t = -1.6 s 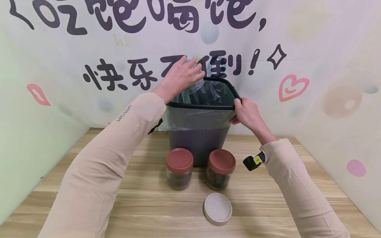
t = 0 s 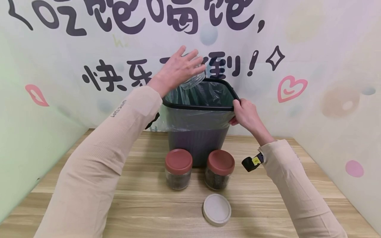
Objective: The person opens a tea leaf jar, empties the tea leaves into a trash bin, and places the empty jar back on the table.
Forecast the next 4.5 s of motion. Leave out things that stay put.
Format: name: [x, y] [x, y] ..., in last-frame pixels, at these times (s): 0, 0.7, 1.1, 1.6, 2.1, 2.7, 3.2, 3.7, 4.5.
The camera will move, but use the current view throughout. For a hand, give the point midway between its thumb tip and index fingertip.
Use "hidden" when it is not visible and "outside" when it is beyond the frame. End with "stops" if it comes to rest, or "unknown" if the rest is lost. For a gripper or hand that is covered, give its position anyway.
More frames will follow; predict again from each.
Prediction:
small empty clear jar: [191, 72] [191, 77] [193, 77] [192, 78] [189, 84] [192, 85] [190, 91] [192, 92] [193, 89]
left hand: [194, 67] [196, 74] [197, 74] [192, 73] [191, 80] [198, 85] [197, 90] [199, 91] [195, 85]

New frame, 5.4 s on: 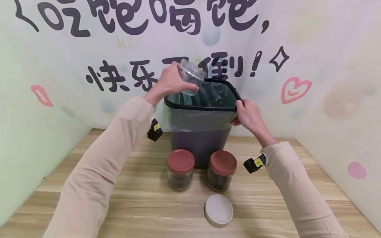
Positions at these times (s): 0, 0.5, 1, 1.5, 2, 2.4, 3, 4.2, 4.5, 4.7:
small empty clear jar: [190, 77] [186, 72] [181, 69] [177, 70] [182, 76] [188, 77] [189, 84] [190, 82] [188, 79] [185, 76]
left hand: [189, 79] [186, 73] [180, 70] [180, 72] [182, 73] [191, 70] [196, 83] [190, 82] [188, 80] [185, 77]

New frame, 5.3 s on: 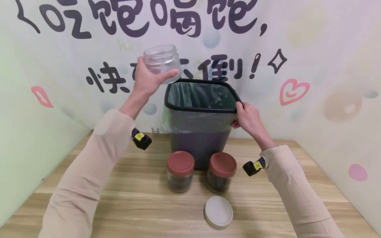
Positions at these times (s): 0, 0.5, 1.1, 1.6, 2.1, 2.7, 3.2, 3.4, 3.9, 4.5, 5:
small empty clear jar: [163, 64] [135, 104] [133, 154] [132, 168] [133, 171] stops
left hand: [164, 64] [139, 104] [135, 153] [134, 167] [134, 171] [134, 173] [137, 153] [153, 155] [172, 165] [179, 169] [179, 169]
right hand: [235, 106] [241, 115] [237, 172] [231, 185] [225, 192] [226, 190] [229, 171] [226, 166] [197, 166] [183, 166] [180, 166]

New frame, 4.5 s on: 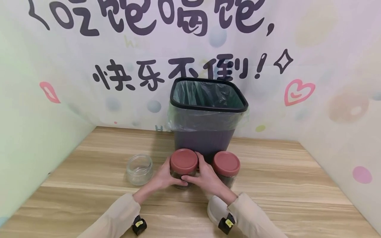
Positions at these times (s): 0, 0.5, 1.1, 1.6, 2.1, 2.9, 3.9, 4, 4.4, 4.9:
clear jar of tea leaves: [183, 177] [183, 177] [184, 179] [187, 179] [190, 179] [192, 182] [192, 183] [192, 182] [193, 187] [193, 183]
red jar lid: [184, 161] [183, 161] [185, 163] [187, 163] [191, 162] [195, 166] [195, 168] [195, 168] [196, 173] [197, 168]
left hand: [183, 167] [183, 167] [184, 170] [187, 171] [191, 169] [196, 173] [197, 175] stops

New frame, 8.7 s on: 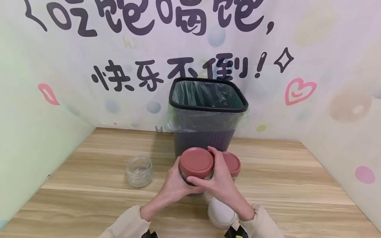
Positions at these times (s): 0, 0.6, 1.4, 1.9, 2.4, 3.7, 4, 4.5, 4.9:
clear jar of tea leaves: [194, 180] [194, 180] [193, 180] [192, 181] [192, 182] [193, 184] [192, 183] [185, 174] [171, 161]
red jar lid: [196, 163] [196, 164] [194, 163] [194, 164] [194, 165] [196, 165] [198, 164] [207, 158] [208, 170]
left hand: [198, 170] [198, 171] [196, 170] [195, 172] [196, 172] [197, 175] [198, 176] [189, 172] [173, 157]
right hand: [199, 161] [197, 163] [196, 160] [192, 161] [191, 163] [192, 165] [195, 162] [204, 155] [203, 167]

